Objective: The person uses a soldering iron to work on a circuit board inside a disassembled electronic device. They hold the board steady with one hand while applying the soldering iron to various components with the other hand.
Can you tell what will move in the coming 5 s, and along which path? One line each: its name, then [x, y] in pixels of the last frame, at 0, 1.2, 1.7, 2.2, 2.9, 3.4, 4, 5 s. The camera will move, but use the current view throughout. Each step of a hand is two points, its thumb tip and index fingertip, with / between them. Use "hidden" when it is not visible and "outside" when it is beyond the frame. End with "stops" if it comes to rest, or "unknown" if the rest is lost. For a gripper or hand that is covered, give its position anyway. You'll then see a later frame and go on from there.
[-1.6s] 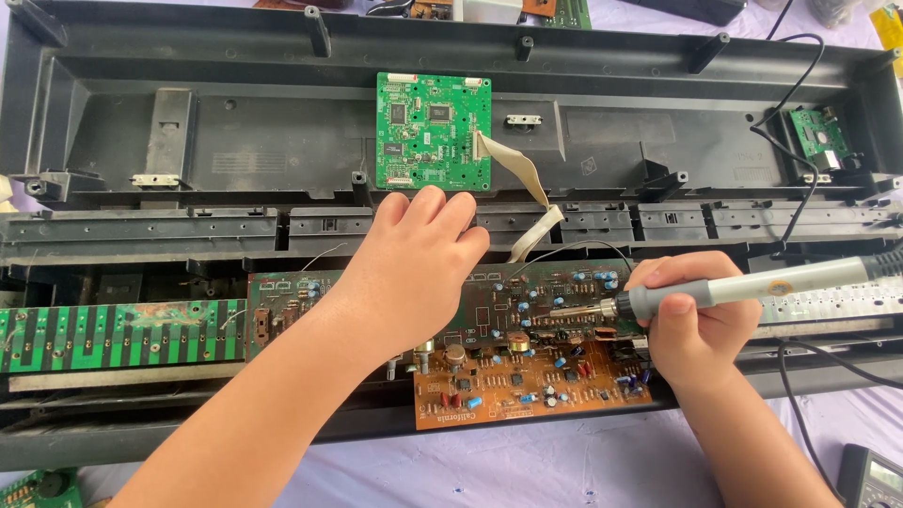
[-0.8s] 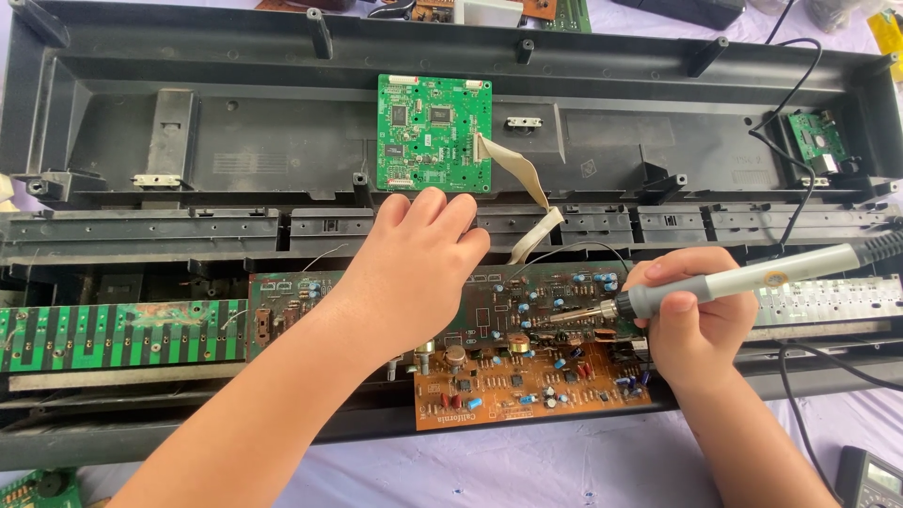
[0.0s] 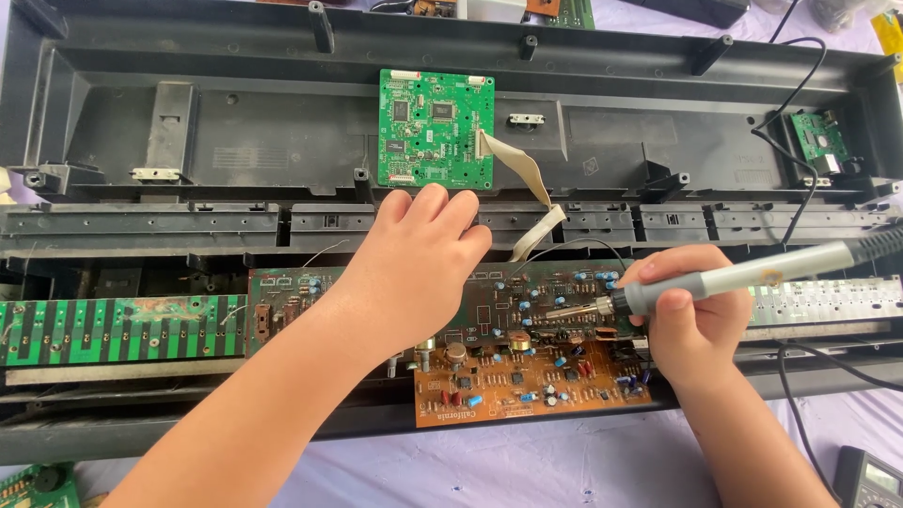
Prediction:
left hand: [428, 258]/[454, 260] [426, 257]/[452, 262] [427, 257]/[453, 260] [428, 257]/[456, 259] [429, 260]/[456, 260] [430, 261]/[457, 261] [430, 260]/[456, 261] [442, 246]/[460, 261]
right hand: [673, 296]/[649, 277] [669, 302]/[645, 280] [662, 306]/[638, 280] [659, 302]/[631, 278] [661, 311]/[635, 284] [668, 303]/[639, 281] [684, 293]/[654, 280] [704, 300]/[667, 284]

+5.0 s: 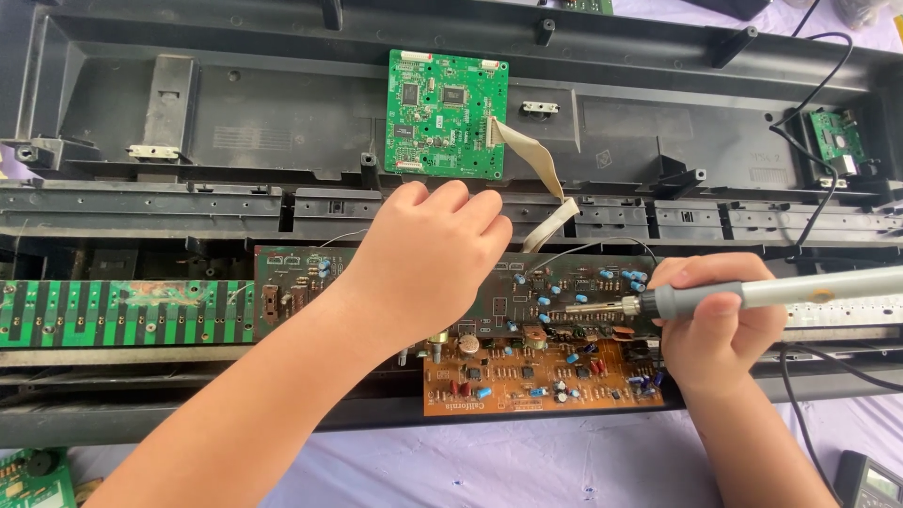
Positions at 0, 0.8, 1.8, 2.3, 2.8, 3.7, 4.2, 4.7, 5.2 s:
grey soldering iron: [748, 294] [745, 304] [739, 311] [737, 285] [739, 292] [718, 305] [725, 309] [709, 307] [718, 306]
right hand: [723, 302]/[682, 284] [724, 316]/[688, 285] [704, 324]/[680, 284] [701, 291]/[673, 266] [704, 302]/[673, 272] [660, 318]/[648, 277] [676, 331]/[645, 301] [657, 328]/[628, 299] [674, 322]/[642, 296]

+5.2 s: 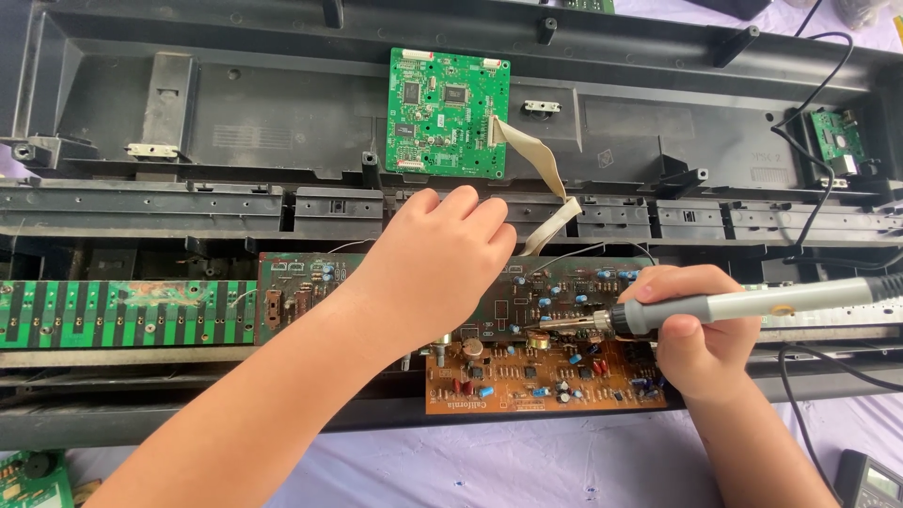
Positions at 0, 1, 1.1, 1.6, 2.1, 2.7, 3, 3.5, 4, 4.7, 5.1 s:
grey soldering iron: [724, 306] [751, 289] [746, 282] [748, 290] [750, 284] [751, 275] [753, 277] [747, 271] [750, 276] [748, 270] [755, 274]
right hand: [680, 323]/[646, 297] [722, 289]/[682, 290] [708, 284]/[673, 287] [717, 302]/[674, 291] [718, 294]/[675, 285] [714, 284]/[669, 280] [718, 286]/[672, 282] [711, 276]/[663, 277] [712, 284]/[664, 279] [711, 275]/[660, 274] [720, 277]/[672, 276]

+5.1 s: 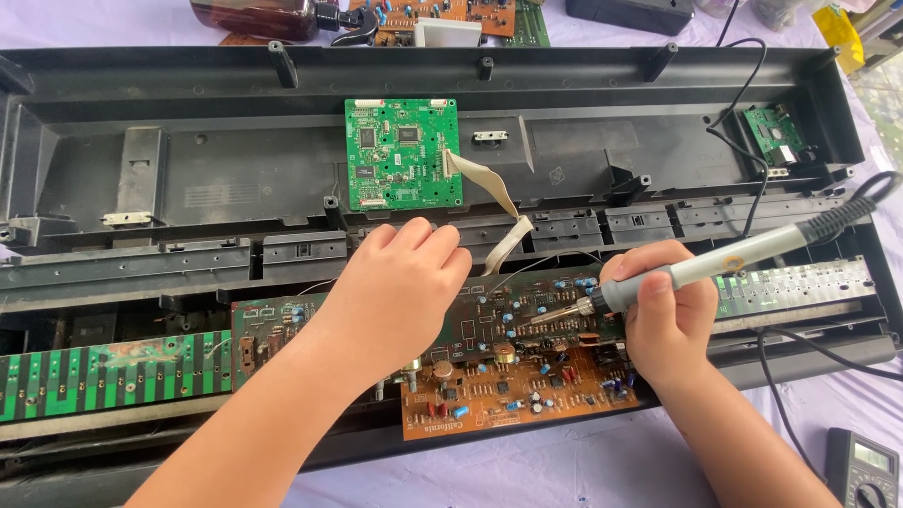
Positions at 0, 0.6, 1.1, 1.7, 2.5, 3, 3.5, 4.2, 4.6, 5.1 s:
grey soldering iron: [689, 270] [688, 274] [701, 276] [705, 281] [732, 261] [736, 276] [749, 274] [733, 248] [742, 254] [742, 245]
right hand: [656, 276]/[621, 279] [654, 286]/[618, 283] [666, 277]/[633, 274] [670, 282]/[640, 275] [713, 254]/[681, 255] [716, 273]/[681, 269] [735, 268]/[694, 263] [706, 236]/[671, 252] [719, 250]/[682, 252] [723, 242]/[685, 246]

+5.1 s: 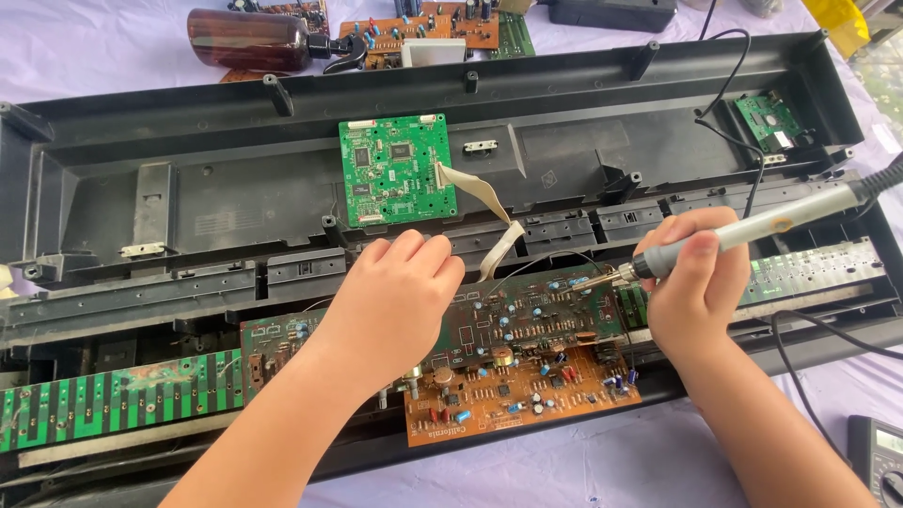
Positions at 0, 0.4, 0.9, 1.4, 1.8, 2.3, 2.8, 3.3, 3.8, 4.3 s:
grey soldering iron: [727, 236] [742, 239] [730, 240] [724, 239] [756, 239] [771, 240] [768, 243] [770, 249] [766, 247] [761, 241]
right hand: [705, 234]/[673, 240] [724, 235]/[688, 243] [703, 238]/[672, 242] [698, 238]/[668, 241] [737, 229]/[704, 241] [766, 223]/[728, 239] [750, 228]/[715, 243] [756, 234]/[721, 245] [751, 232]/[720, 243] [748, 227]/[717, 242]

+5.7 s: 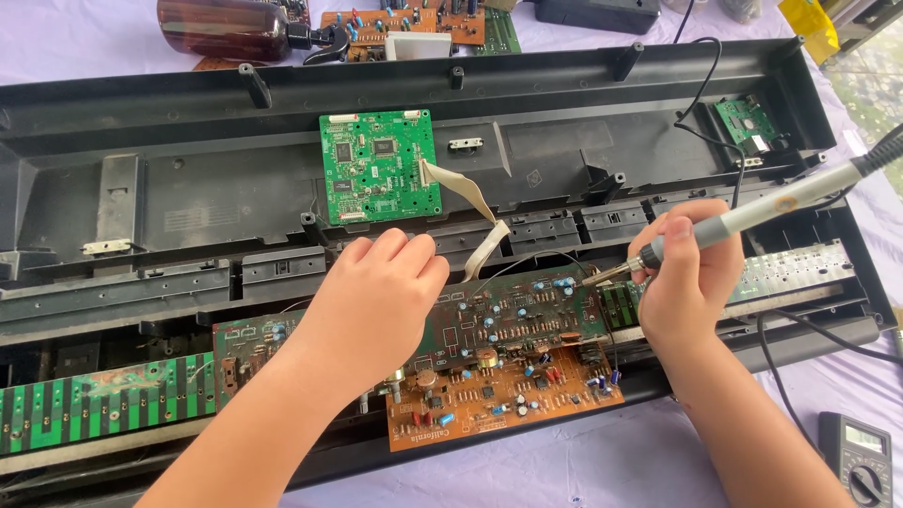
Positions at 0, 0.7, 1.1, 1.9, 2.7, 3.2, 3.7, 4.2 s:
grey soldering iron: [734, 220] [738, 239] [735, 293] [724, 293] [745, 254] [726, 241] [724, 240] [705, 249]
right hand: [676, 217]/[662, 232] [683, 234]/[666, 237] [684, 296]/[674, 267] [670, 297]/[664, 269] [709, 258]/[683, 255] [676, 243]/[661, 252] [670, 242]/[657, 249] [651, 259]/[639, 256]

